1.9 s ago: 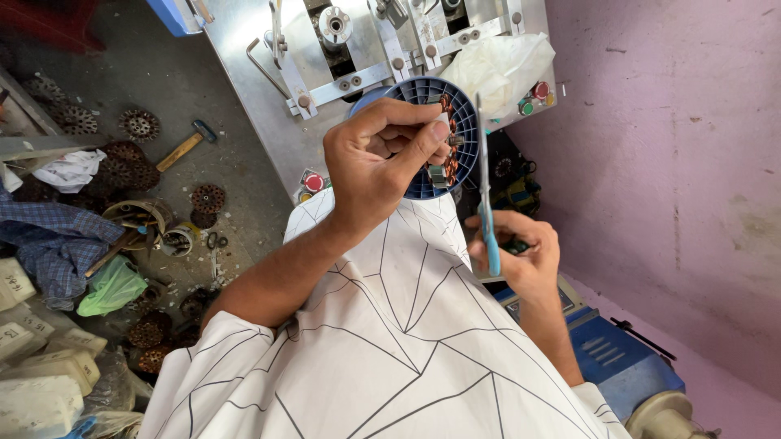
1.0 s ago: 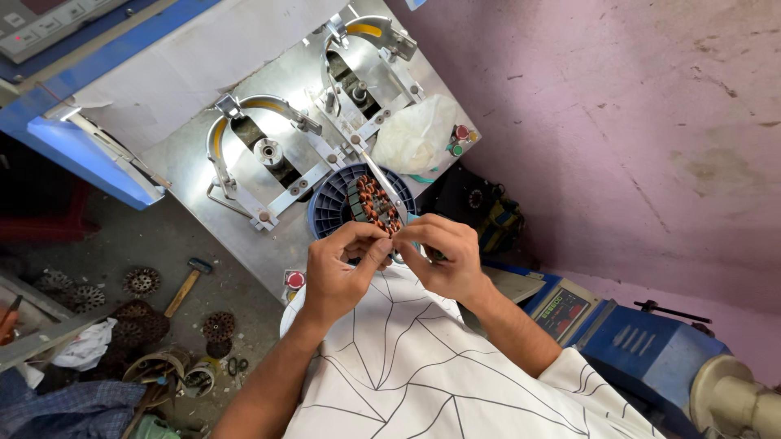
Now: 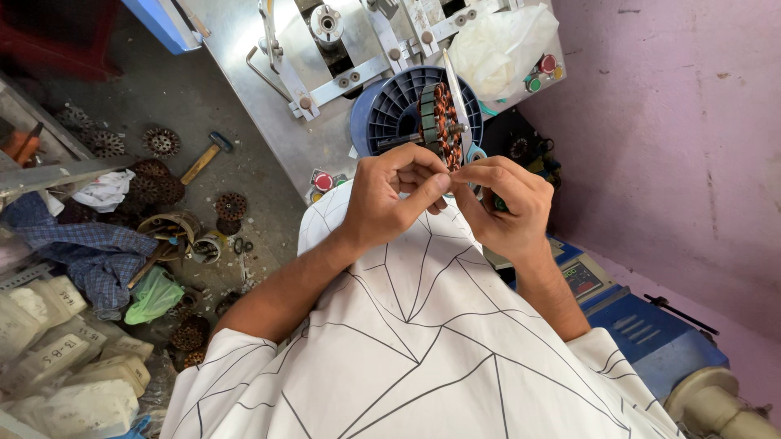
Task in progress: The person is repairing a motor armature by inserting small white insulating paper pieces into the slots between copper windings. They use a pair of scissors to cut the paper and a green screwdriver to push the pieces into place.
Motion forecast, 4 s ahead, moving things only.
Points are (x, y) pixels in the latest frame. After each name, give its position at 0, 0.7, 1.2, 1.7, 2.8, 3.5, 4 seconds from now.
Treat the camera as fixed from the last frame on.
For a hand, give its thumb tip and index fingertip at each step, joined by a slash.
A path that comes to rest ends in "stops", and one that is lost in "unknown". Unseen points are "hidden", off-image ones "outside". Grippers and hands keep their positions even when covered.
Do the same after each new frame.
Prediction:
copper-wound motor armature: (441, 124) (441, 124) (441, 124) (441, 124) (441, 124) (441, 124) (441, 147)
small white insulating paper piece: (450, 179) (447, 176) (445, 177) (460, 174) (448, 171) (447, 171) (454, 152)
left hand: (443, 179)/(444, 176) (440, 176)/(443, 172) (439, 172)/(443, 172) (453, 190)/(457, 174) (441, 178)/(444, 167) (449, 189)/(443, 154) (435, 164)/(453, 134)
right hand: (454, 179)/(459, 172) (454, 180)/(455, 171) (453, 179)/(455, 171) (460, 174)/(472, 165) (455, 177)/(458, 169) (452, 178)/(459, 163) (459, 159)/(466, 151)

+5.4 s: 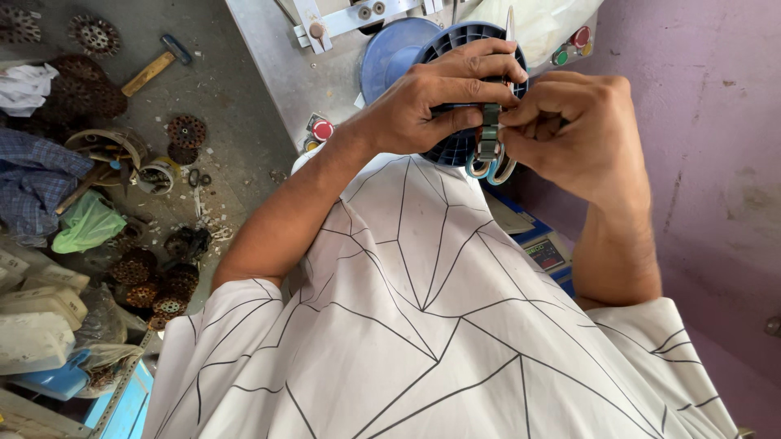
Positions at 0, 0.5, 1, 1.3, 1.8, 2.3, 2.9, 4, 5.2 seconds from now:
copper-wound motor armature: (491, 119) (491, 116) (486, 109) (485, 107) (498, 115) (528, 119) (542, 125) (540, 117) (634, 113)
green screwdriver: hidden (572, 106) (567, 95) (565, 95) (617, 102) (607, 168) (573, 178) (631, 117) (636, 49)
left hand: (488, 129)/(513, 102) (482, 149)/(517, 95) (475, 145)/(510, 78) (478, 140)/(503, 75) (493, 170)/(516, 84) (490, 142)/(522, 85) (496, 145)/(523, 105) (496, 127)/(524, 100) (515, 159)/(557, 40)
right hand: (505, 128)/(511, 119) (510, 121)/(518, 110) (502, 112)/(513, 102) (499, 108)/(529, 89) (653, 93)/(659, 87) (567, 150)/(659, 170) (549, 159)/(608, 199) (577, 108)/(675, 101) (628, 31)/(618, 15)

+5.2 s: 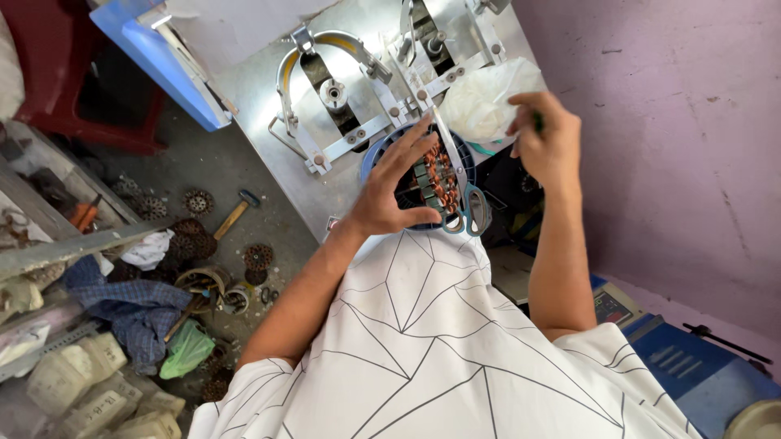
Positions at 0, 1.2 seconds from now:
green screwdriver: (536, 121) (503, 209)
left hand: (445, 219)/(435, 134) (460, 207)/(460, 181)
right hand: (522, 111)/(511, 103) (475, 197)/(473, 196)

